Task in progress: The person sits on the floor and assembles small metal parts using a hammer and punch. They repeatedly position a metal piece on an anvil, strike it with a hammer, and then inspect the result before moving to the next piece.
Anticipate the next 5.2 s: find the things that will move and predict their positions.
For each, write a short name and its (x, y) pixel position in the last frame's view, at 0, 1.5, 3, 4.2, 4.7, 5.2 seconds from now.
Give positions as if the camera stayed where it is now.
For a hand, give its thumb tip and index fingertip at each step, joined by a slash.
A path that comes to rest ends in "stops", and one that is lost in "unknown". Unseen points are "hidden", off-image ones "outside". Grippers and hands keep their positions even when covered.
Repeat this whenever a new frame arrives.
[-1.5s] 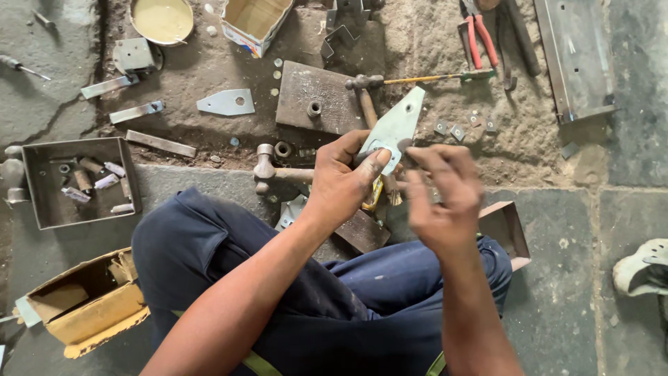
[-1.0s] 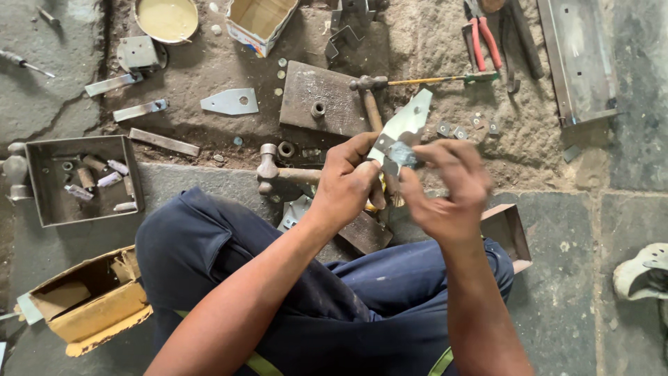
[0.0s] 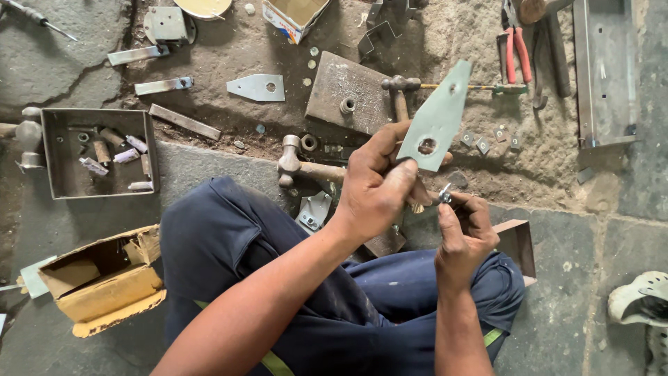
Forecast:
tapered flat metal plate with holes: (437, 117) (434, 143) (488, 234) (475, 325) (482, 324) (446, 205)
small metal cam with square-holed bushing: (445, 195) (478, 199) (464, 232) (478, 308) (482, 300) (438, 230)
left hand: (412, 165)/(425, 125) (427, 151)/(433, 161) (433, 236)/(475, 216) (463, 293)/(445, 285) (451, 283)/(442, 280) (431, 227)/(428, 214)
right hand: (444, 206)/(450, 198) (475, 210)/(492, 197) (473, 235)/(501, 221) (484, 336)/(502, 328) (485, 318)/(508, 308) (465, 238)/(482, 214)

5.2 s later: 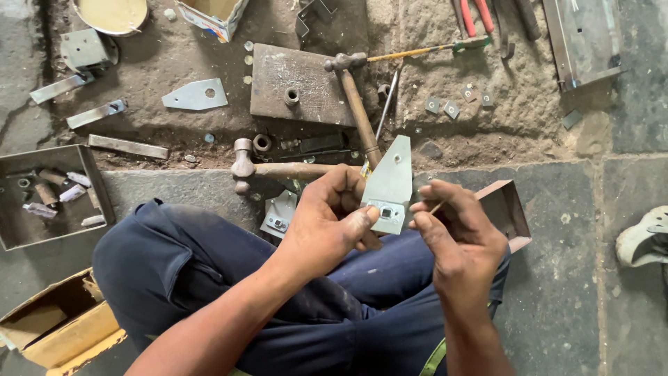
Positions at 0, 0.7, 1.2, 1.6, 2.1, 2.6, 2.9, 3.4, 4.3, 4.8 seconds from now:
tapered flat metal plate with holes: (389, 185) (396, 182) (397, 185) (408, 206) (417, 201) (410, 197) (401, 190) (307, 109) (201, 64) (184, 49)
small metal cam with square-holed bushing: (385, 213) (392, 213) (389, 211) (394, 222) (403, 215) (390, 208) (379, 201) (291, 143) (193, 109) (192, 91)
thin applicator stick: hidden hidden hidden hidden hidden hidden hidden hidden outside (221, 24)
left hand: (377, 212)/(374, 197) (383, 215)/(377, 201) (380, 211)/(377, 198) (386, 218)/(386, 202) (391, 216)/(403, 200) (403, 212)/(402, 197) (391, 204)/(393, 191) (304, 140)/(300, 122) (193, 108)/(204, 106) (194, 89)/(200, 76)
right hand: (415, 216)/(430, 188) (395, 222)/(411, 201) (429, 204)/(431, 184) (423, 195)/(410, 195) (434, 193)/(422, 193) (425, 191)/(413, 188) (413, 185)/(404, 182) (324, 57)/(324, 44) outside (341, 49)/(340, 48)

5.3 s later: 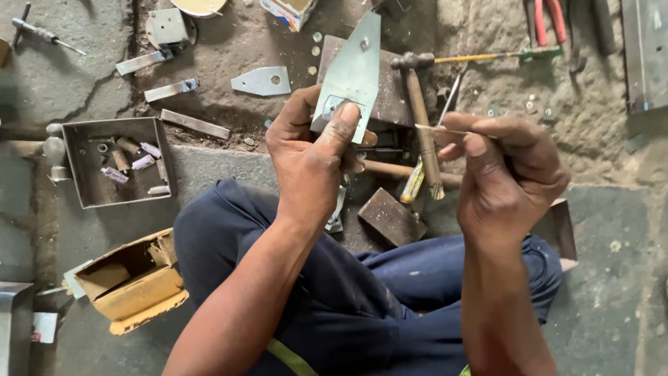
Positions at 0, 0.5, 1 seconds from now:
tapered flat metal plate with holes: (351, 75) (363, 85) (362, 90)
small metal cam with square-holed bushing: (339, 108) (351, 118) (347, 120)
thin applicator stick: (447, 129) (397, 135) (377, 134)
left hand: (352, 107)/(347, 92) (363, 117)/(359, 104) (363, 119)/(359, 107)
right hand: (471, 136)/(474, 127) (417, 140)/(424, 138) (398, 139)/(403, 139)

